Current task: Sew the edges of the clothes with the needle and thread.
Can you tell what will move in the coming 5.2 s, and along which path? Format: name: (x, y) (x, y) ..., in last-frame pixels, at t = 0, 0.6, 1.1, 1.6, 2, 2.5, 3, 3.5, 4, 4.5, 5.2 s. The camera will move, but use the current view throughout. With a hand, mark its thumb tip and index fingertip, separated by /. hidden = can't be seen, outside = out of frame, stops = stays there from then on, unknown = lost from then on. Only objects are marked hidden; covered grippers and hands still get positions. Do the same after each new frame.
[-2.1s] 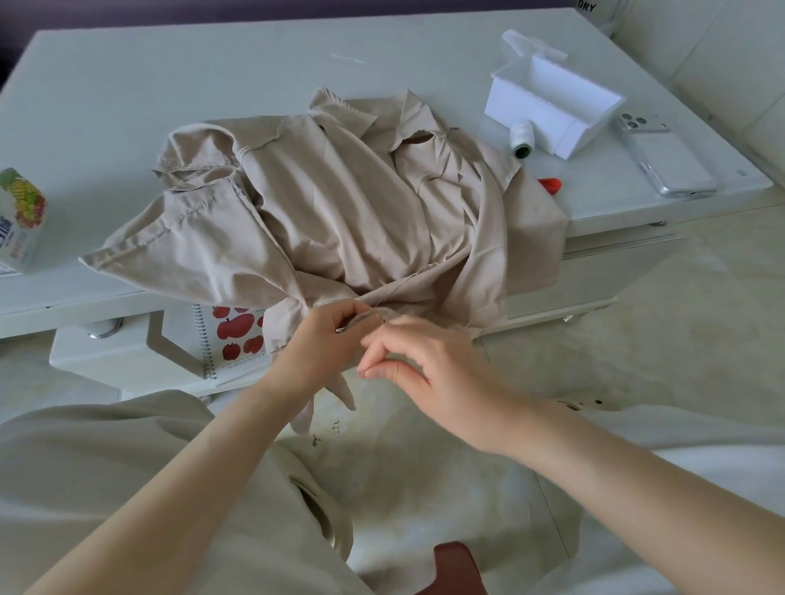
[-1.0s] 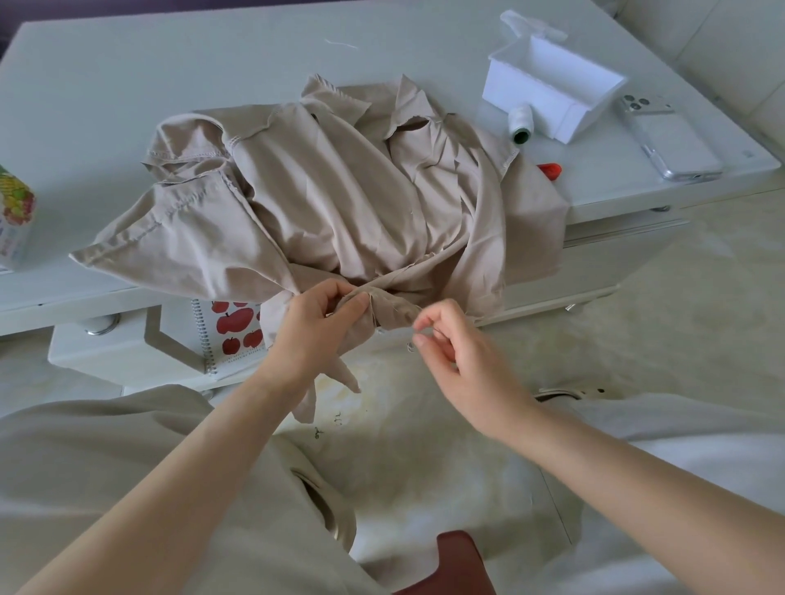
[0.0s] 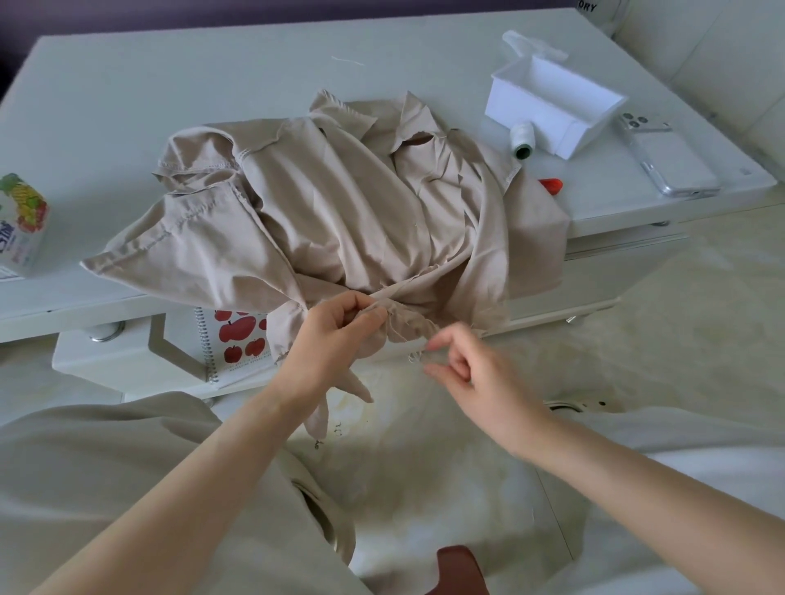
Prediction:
left hand: (385, 308)/(391, 321) (389, 302)/(401, 307) (415, 294)/(412, 304) (392, 301)/(397, 309) (365, 305)/(372, 310) (403, 311)/(371, 310) (380, 307)/(381, 326) (376, 310)/(341, 345) (324, 249)/(314, 267) (294, 254)/(332, 249) (372, 249)/(354, 206)
right hand: (424, 363)/(429, 353) (442, 299)/(461, 313) (486, 266)/(455, 265) (411, 327)/(408, 302) (407, 294)/(418, 307) (400, 264)/(418, 294) (430, 229)/(461, 262) (434, 237)/(466, 266) (412, 230)/(420, 262) (433, 227)/(446, 247) (403, 210)/(405, 242)

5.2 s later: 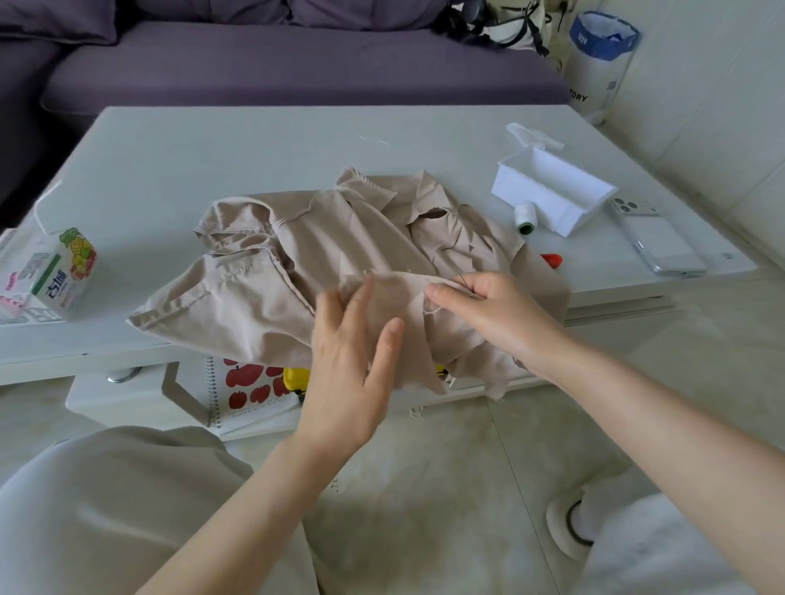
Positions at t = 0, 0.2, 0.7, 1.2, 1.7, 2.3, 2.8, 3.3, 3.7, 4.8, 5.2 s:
sewing needle with white thread: hidden hidden hidden hidden hidden hidden hidden hidden hidden (501, 372) (431, 375)
left hand: (396, 318)/(378, 275) (419, 333)/(403, 314) (403, 330)/(384, 333) (360, 314)/(370, 341) (399, 352)/(341, 379) (361, 311)/(374, 311) (336, 302)/(348, 312) (326, 296)/(339, 307) (355, 282)/(374, 306) (408, 361)/(408, 376) (402, 355)/(409, 367)
right hand: (422, 282)/(422, 309) (421, 280)/(420, 308) (389, 300)/(390, 327) (435, 289)/(466, 311) (446, 313)/(480, 328) (450, 345)/(473, 367) (460, 345)/(461, 368) (455, 352)/(453, 379) (424, 362)/(441, 391) (497, 319)/(473, 335) (446, 380)/(446, 388)

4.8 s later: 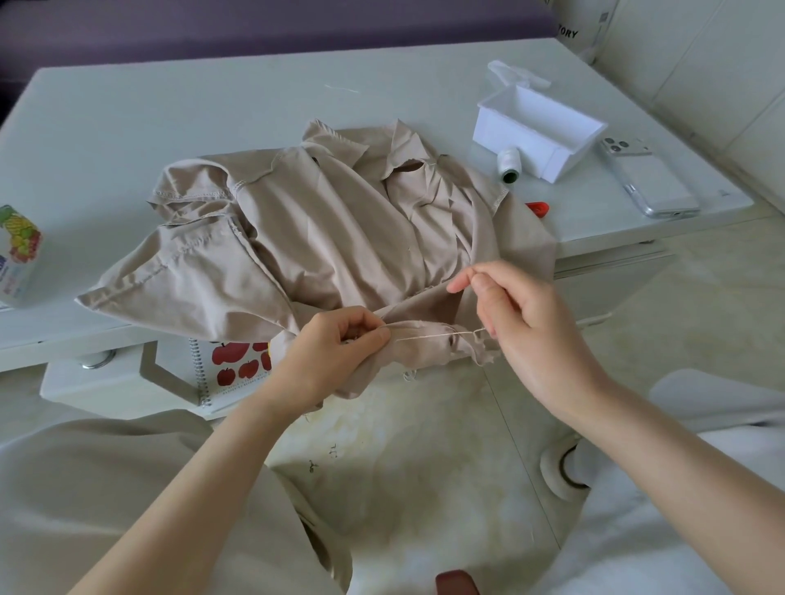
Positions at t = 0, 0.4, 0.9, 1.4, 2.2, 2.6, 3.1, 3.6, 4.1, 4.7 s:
sewing needle with white thread: (482, 329) (411, 337) (400, 348) (395, 349) (390, 342) (383, 319) (384, 320) (396, 329) hidden hidden
left hand: (386, 325)/(388, 341) (380, 319)/(388, 331) (381, 320)/(387, 330) (387, 326)/(391, 336) (387, 321)/(395, 322) (379, 314)/(389, 315) (379, 317)/(390, 315) (380, 330)/(396, 330) (387, 334)/(407, 332) (395, 339)/(414, 341)
right hand: (476, 273)/(451, 293) (428, 342)/(427, 350) (415, 354)/(421, 366) (405, 352)/(411, 360) (385, 353)/(391, 353) (412, 429)/(405, 422) (439, 485)/(416, 426) (421, 288)/(404, 310) (394, 317)/(379, 322) (402, 323)/(389, 338)

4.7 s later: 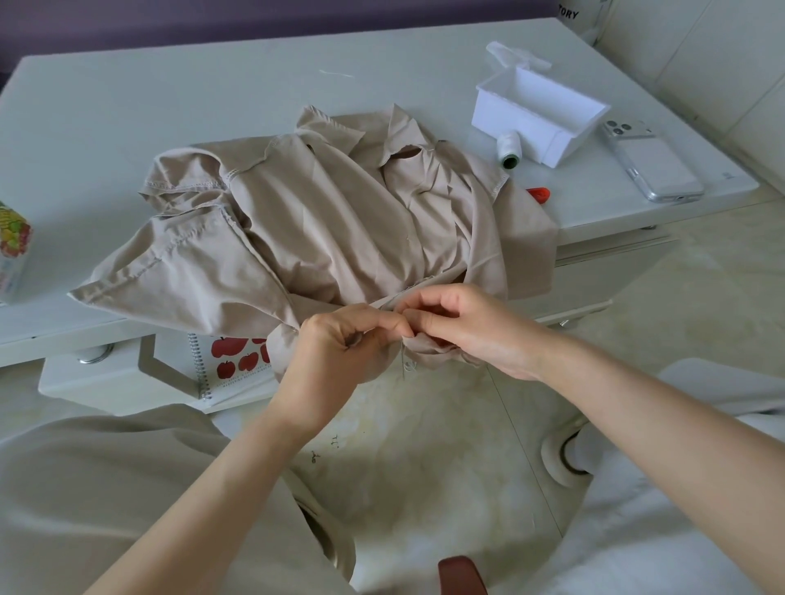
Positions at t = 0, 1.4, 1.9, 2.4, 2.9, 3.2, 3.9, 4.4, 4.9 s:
sewing needle with white thread: hidden (517, 259) (570, 283) (490, 324) (419, 359) (429, 362) hidden hidden hidden
left hand: (394, 330)/(414, 331) (390, 375)/(409, 379) (379, 382)/(398, 388) (397, 376)/(410, 381) (391, 354)/(400, 361) (400, 379)/(398, 380) (400, 375)/(402, 382) (394, 364)/(398, 373) (397, 369)/(401, 383)
right hand: (401, 314)/(388, 328) (520, 270)/(507, 277) (581, 292)/(566, 301) (492, 321)/(484, 335) (405, 365)/(426, 375) (418, 366)/(431, 382) (424, 346)/(417, 359) (422, 354)/(420, 371) (415, 376)/(407, 388)

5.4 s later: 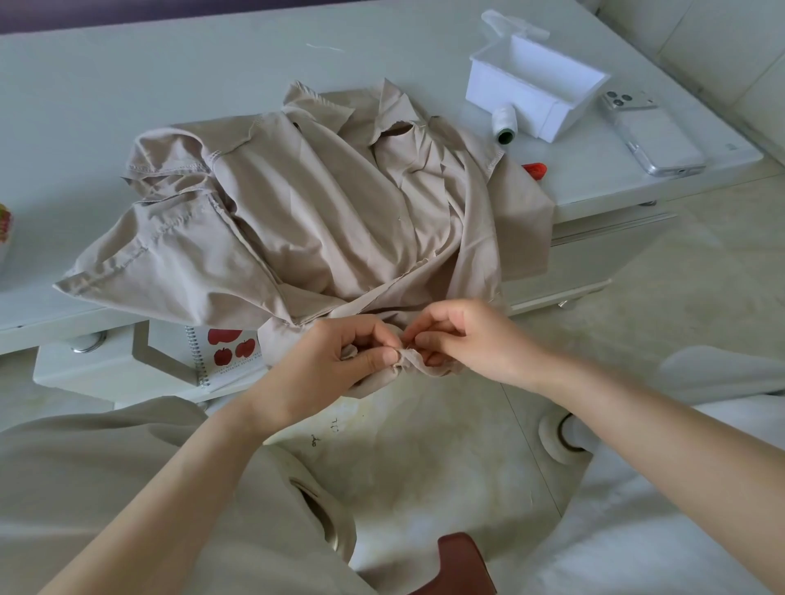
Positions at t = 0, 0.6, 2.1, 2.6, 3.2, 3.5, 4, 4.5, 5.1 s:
sewing needle with white thread: hidden (387, 370) (483, 402) (443, 330) (420, 309) (419, 310) (420, 313) (407, 323) (390, 330)
left hand: (395, 347)/(396, 362) (390, 337)/(393, 347) (351, 268)/(361, 276) (380, 288)/(386, 297) (393, 329)/(399, 324) (376, 320)/(386, 333) (382, 321)/(383, 332) (374, 307)/(377, 319) (371, 307)/(377, 315)
right hand: (412, 338)/(402, 342) (405, 339)/(393, 323) (488, 406)/(486, 420) (451, 332)/(443, 343) (406, 314)/(420, 334) (406, 313)/(421, 332) (410, 314)/(420, 333) (415, 322)/(417, 329) (400, 332)/(404, 336)

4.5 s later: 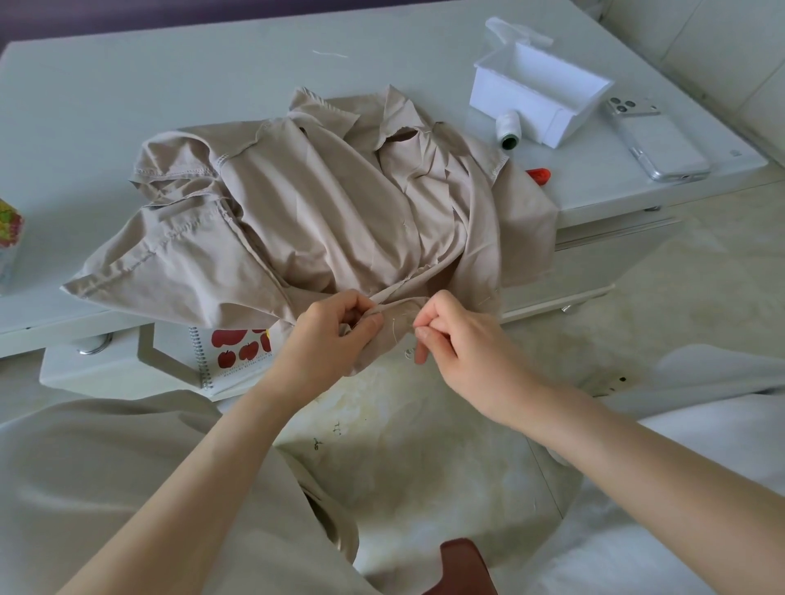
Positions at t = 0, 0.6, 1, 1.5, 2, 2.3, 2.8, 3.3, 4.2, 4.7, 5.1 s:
sewing needle with white thread: (411, 326) (394, 333) (387, 317) (384, 319) (352, 291) (340, 283) (356, 280) (381, 295) (502, 263) (539, 335) (546, 355)
left hand: (379, 310)/(381, 322) (376, 310)/(381, 319) (384, 313)/(394, 319) (371, 305)/(381, 311) (366, 298)/(375, 306) (362, 294)/(369, 302) (372, 305)/(380, 310) (394, 331)/(402, 336) (388, 346)/(398, 354) (379, 329)/(390, 337) (377, 323)/(389, 333)
right hand: (419, 325)/(421, 332) (404, 335)/(408, 339) (392, 319)/(396, 334) (392, 336)/(396, 345) (387, 358)/(387, 367) (416, 405)/(401, 395) (429, 391)/(403, 345) (380, 296)/(368, 305) (503, 263)/(491, 273) (546, 336)/(534, 346) (554, 356)/(544, 366)

